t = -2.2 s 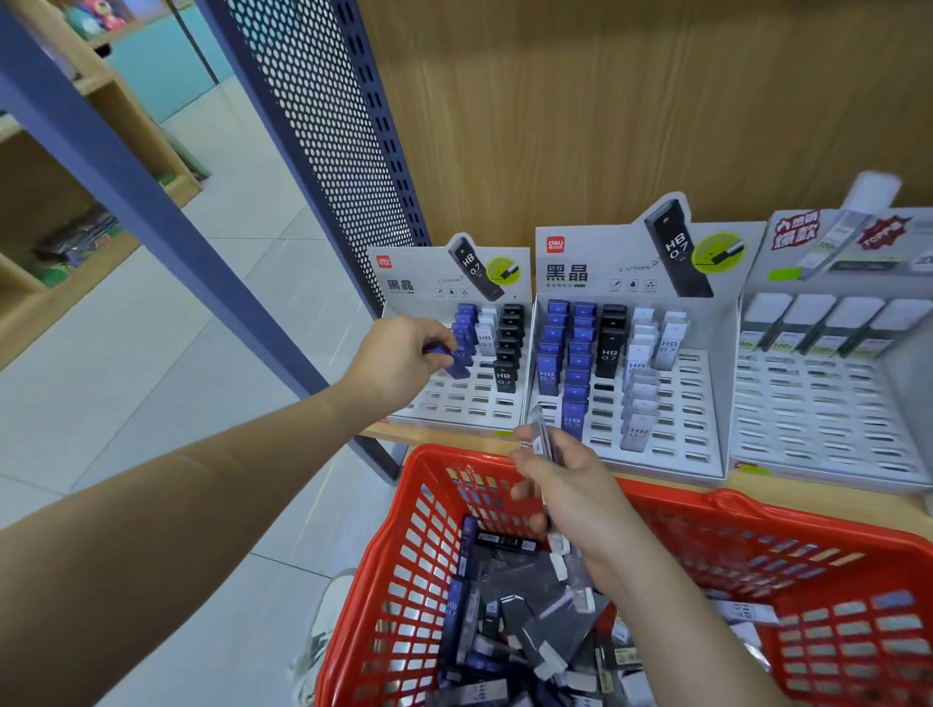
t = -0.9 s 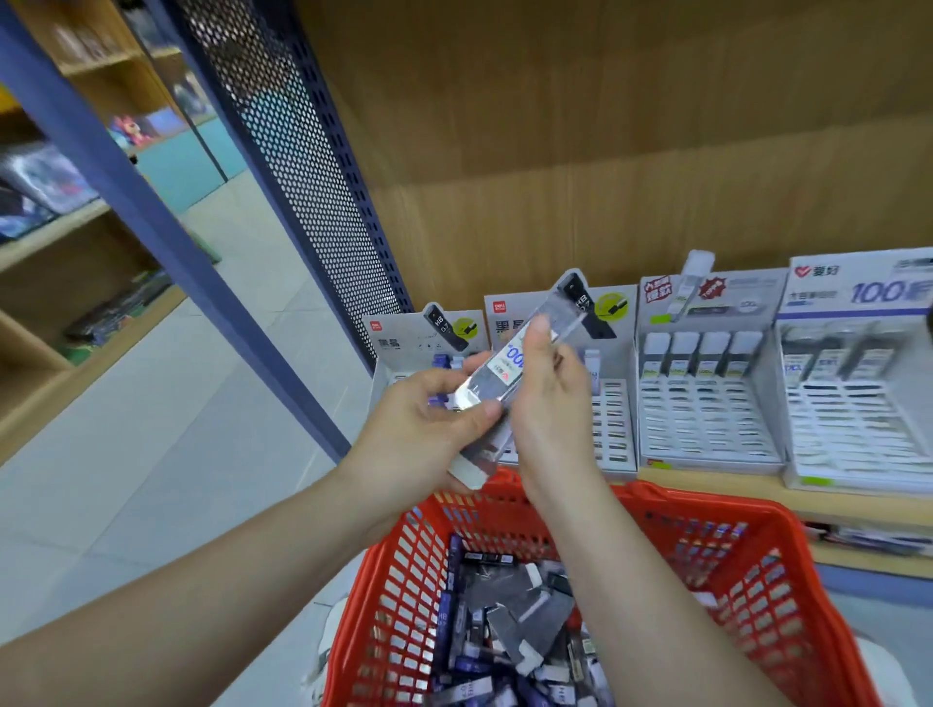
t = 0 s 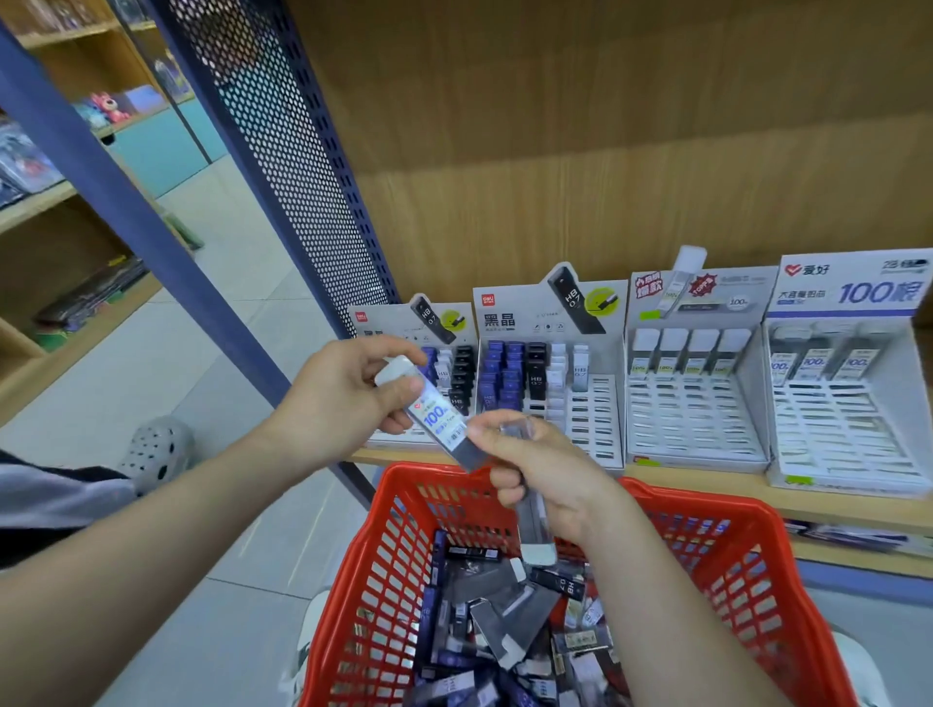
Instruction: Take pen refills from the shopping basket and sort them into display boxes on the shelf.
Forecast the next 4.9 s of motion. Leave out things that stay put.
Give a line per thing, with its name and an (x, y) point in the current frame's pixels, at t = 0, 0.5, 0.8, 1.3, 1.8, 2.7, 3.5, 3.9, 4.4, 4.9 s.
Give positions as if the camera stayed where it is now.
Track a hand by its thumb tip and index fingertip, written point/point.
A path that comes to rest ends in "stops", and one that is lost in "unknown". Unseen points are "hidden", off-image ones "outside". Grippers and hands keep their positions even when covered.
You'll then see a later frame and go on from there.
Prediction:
clear 100-lead refill case: (433, 413) (575, 328) (642, 335) (786, 346) (815, 360) stops
clear 100-lead refill case: (528, 493) (657, 417) (705, 463) (811, 461) (817, 462) (823, 446) (809, 407) (782, 376) (844, 355) (858, 357)
left hand: (419, 376)/(429, 361) (558, 306)/(564, 311) (635, 306)/(647, 294) (797, 315)/(814, 306) (811, 336)/(831, 337) (842, 334)/(849, 333) (853, 412)/(872, 377) (797, 335)/(814, 319) (878, 329)/(888, 317) (903, 332)/(920, 324)
right hand: (462, 435)/(464, 433) (681, 392)/(683, 383) (731, 434)/(717, 424) (814, 436)/(817, 427) (834, 437)/(830, 429) (841, 431)/(862, 443) (870, 393)/(878, 397) (850, 426)/(878, 412) (807, 472)/(827, 426) (807, 474)/(825, 425)

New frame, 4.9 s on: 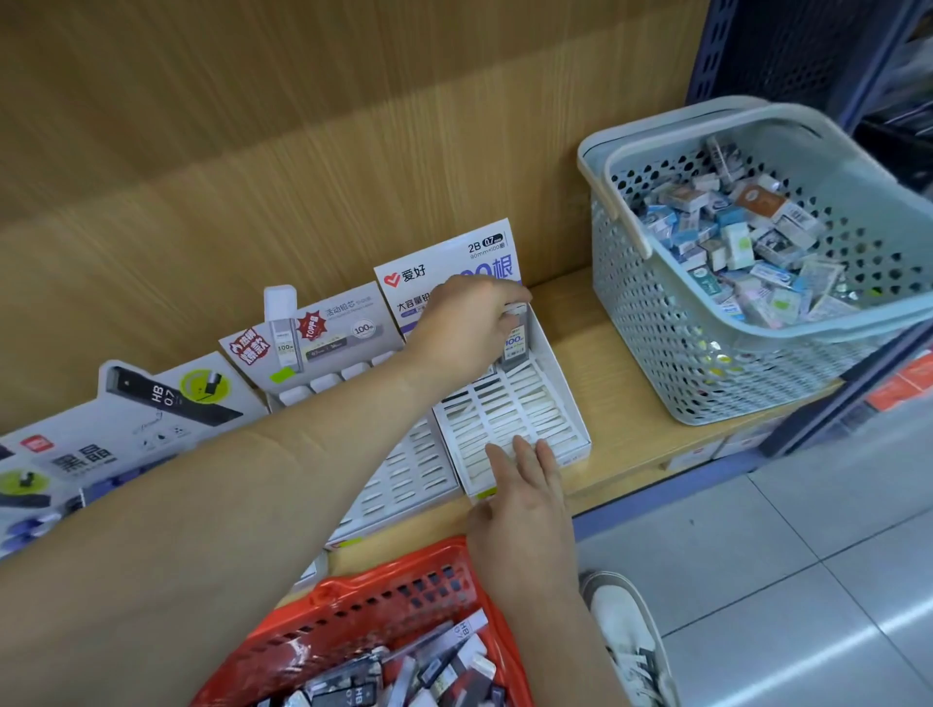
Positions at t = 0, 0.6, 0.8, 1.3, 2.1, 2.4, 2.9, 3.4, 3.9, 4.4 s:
blue lead refill case: hidden hidden hidden hidden hidden outside outside outside outside (124, 581)
left hand: (514, 311)/(528, 295) (471, 311)/(497, 281) (369, 426)/(397, 415) outside outside outside outside outside outside outside
right hand: (486, 492)/(493, 426) (496, 472)/(489, 417) (419, 477)/(400, 464) outside outside outside outside unknown

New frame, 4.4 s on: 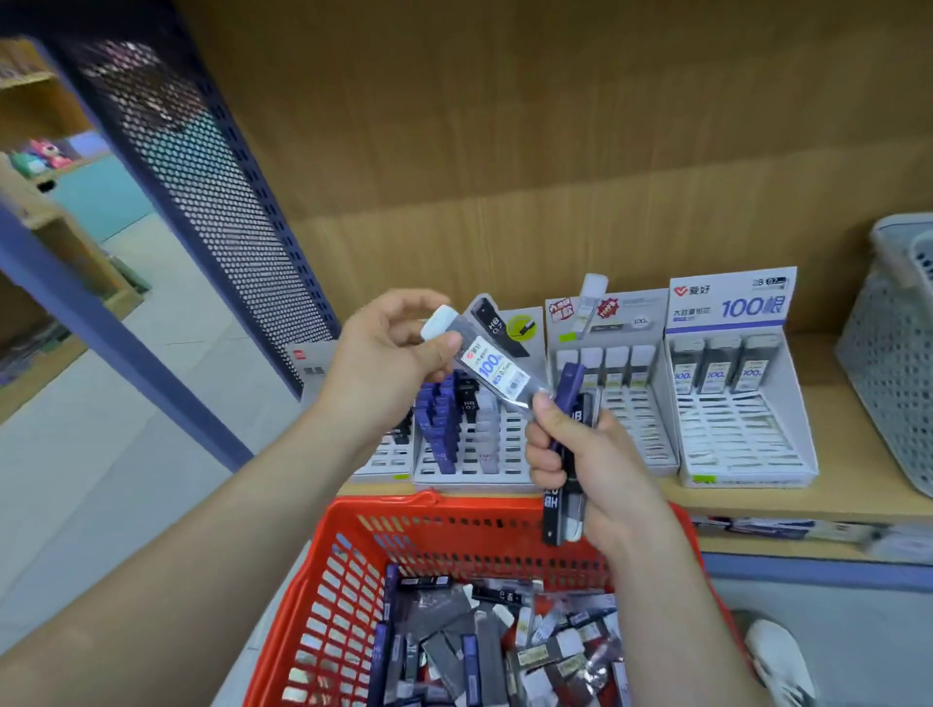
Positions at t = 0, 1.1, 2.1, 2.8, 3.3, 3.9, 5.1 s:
clear 100-lead refill case: (485, 360) (704, 369) (697, 371) stops
clear 100-lead refill case: (574, 503) (723, 530) (721, 512) (662, 500) (565, 478) (605, 389) (726, 375)
blue lead refill case: (564, 401) (763, 460) (764, 457) (697, 431) (689, 446) (670, 429) (811, 470)
black HB 0.7 refill case: (554, 496) (717, 504) (716, 486) (666, 459) (667, 471) (646, 497) (793, 502)
black HB 0.7 refill case: (580, 437) (758, 496) (762, 486) (711, 455) (681, 475) (675, 456) (813, 500)
left hand: (456, 339)/(454, 312) (709, 348)/(721, 336) (686, 342)/(700, 330) (684, 483)/(672, 434) (553, 473)/(569, 459) (596, 377)/(595, 342) (738, 351)/(755, 342)
right hand: (527, 397)/(531, 414) (753, 438)/(749, 426) (770, 432)/(765, 413) (702, 403)/(693, 412) (683, 409)/(685, 427) (634, 416)/(635, 417) (857, 462)/(812, 439)

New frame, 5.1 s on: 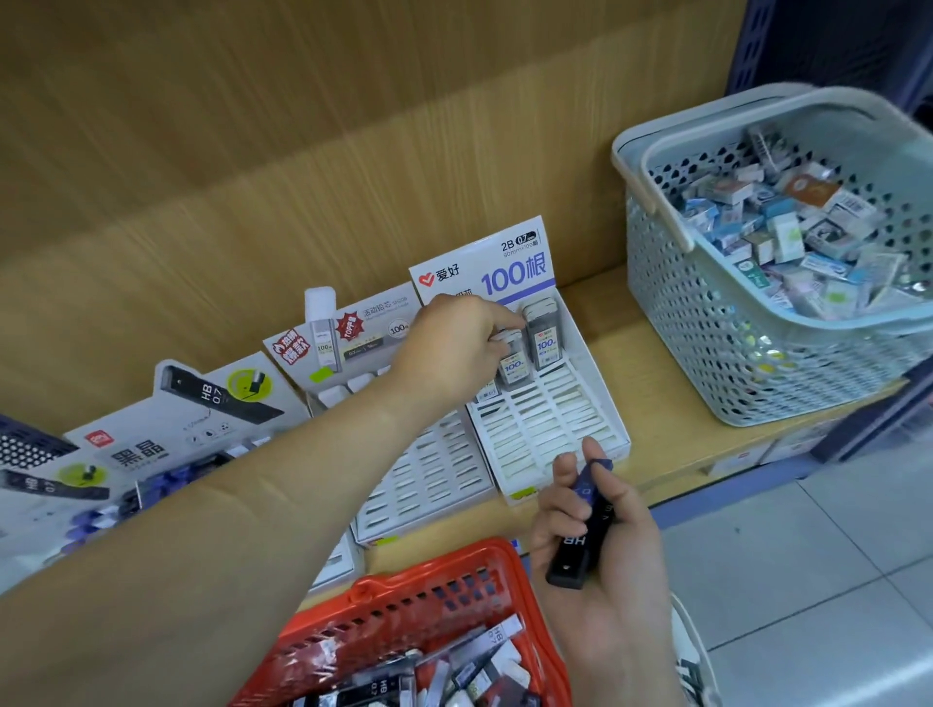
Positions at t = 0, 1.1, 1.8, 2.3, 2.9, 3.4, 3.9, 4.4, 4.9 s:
blue lead refill case: (586, 488) (437, 485) (244, 635) (6, 667) (136, 586) (96, 572) (31, 602) (58, 610) (40, 614)
black HB 0.7 refill case: (574, 544) (453, 552) (315, 665) (299, 623) (273, 673) (272, 666) outside outside (135, 706)
black HB 0.7 refill case: (595, 532) (478, 531) (333, 618) (333, 623) (283, 679) (290, 659) outside outside (169, 702)
left hand: (505, 334)/(522, 315) (443, 537)/(419, 520) (209, 632)/(199, 590) outside (111, 590)/(136, 555) (59, 576)/(94, 549) (4, 604)/(14, 582) (28, 603)/(54, 581) (28, 610)/(39, 599)
right hand: (614, 485)/(592, 429) (443, 450)/(428, 409) (235, 600)/(267, 587) (272, 600)/(284, 533) (256, 600)/(220, 604) (236, 614)/(222, 591) (128, 691)/(131, 682) (154, 672)/(138, 678) (122, 637)/(113, 620)

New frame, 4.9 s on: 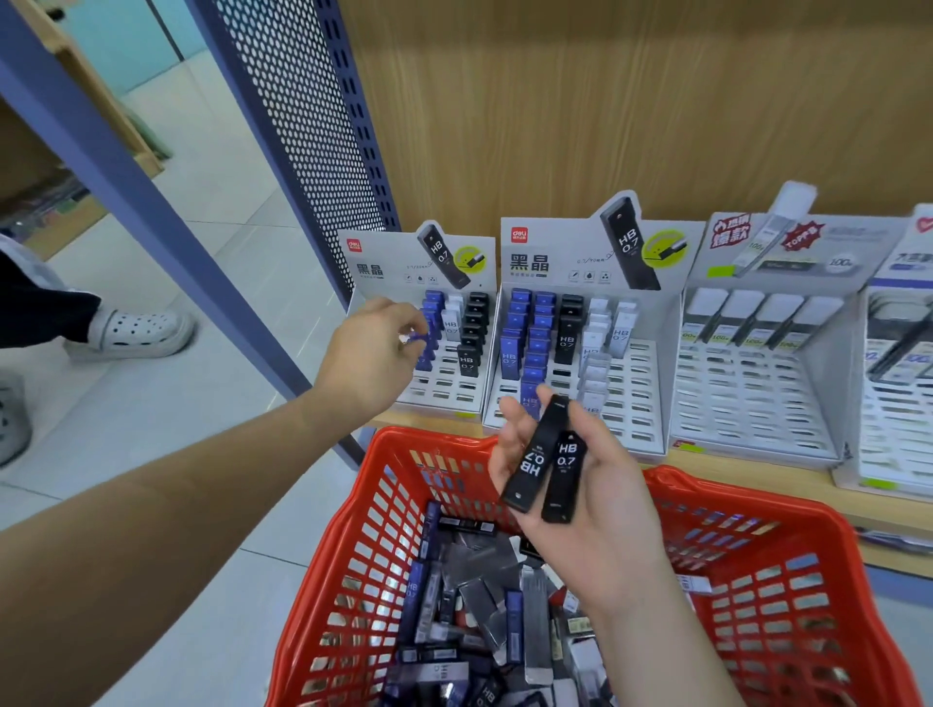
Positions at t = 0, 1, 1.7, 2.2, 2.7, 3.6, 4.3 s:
black HB 0.7 refill case: (535, 453) (514, 314) (439, 392) (457, 362) (460, 366) hidden hidden
black HB 0.7 refill case: (566, 466) (672, 316) (559, 433) (604, 446) (609, 418) (520, 379) (459, 341)
left hand: (416, 339)/(423, 335) (599, 455)/(546, 430) (419, 369)/(426, 380) (454, 343)/(451, 354) (457, 357)/(459, 348) (484, 361)/(503, 354) (441, 300)/(476, 289)
right hand: (554, 397)/(523, 381) (514, 378)/(557, 344) (538, 411)/(522, 384) (586, 409)/(562, 402) (624, 370)/(569, 365) (571, 410)/(580, 407) (650, 484)/(642, 433)

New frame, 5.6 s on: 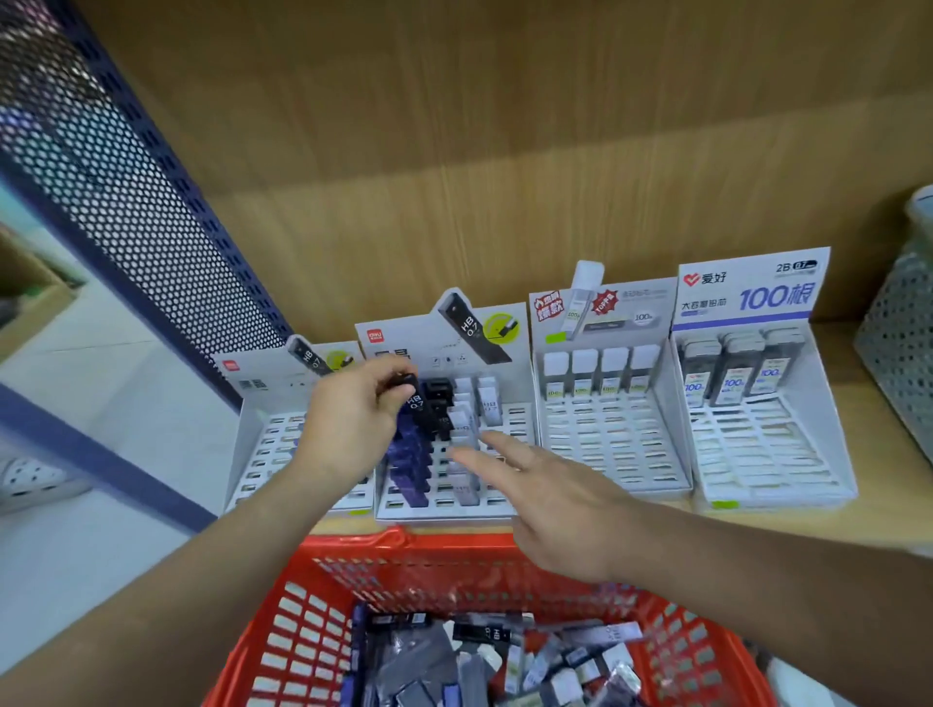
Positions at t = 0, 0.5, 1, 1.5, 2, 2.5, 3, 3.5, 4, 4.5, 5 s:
black HB 0.7 refill case: (423, 410) (438, 425) (439, 427) (441, 430) (441, 430) (441, 430) (441, 430) (441, 430) (441, 430) (441, 430) hidden
clear 100-lead refill case: hidden hidden hidden hidden hidden hidden (429, 660) (455, 704) outside (339, 593) (495, 459)
bunch of clear refill cases: hidden hidden hidden hidden hidden hidden (539, 703) (489, 698) (521, 651) (435, 680) (569, 537)
left hand: (404, 387)/(419, 376) (431, 407)/(440, 392) (432, 411)/(441, 399) (402, 404)/(417, 396) (407, 689)/(416, 659) outside/(416, 621) (382, 706)/(400, 673) outside (354, 672)/outside (322, 530)/(328, 499) (454, 428)/(464, 396)
right hand: (518, 505)/(445, 438) (515, 499)/(448, 436) (516, 497)/(453, 432) (529, 494)/(489, 473) (554, 704)/(528, 639) outside/(509, 660) outside/(541, 683) (450, 662)/(447, 651) (470, 593)/(469, 606) (354, 657)/(369, 614) (530, 473)/(533, 481)

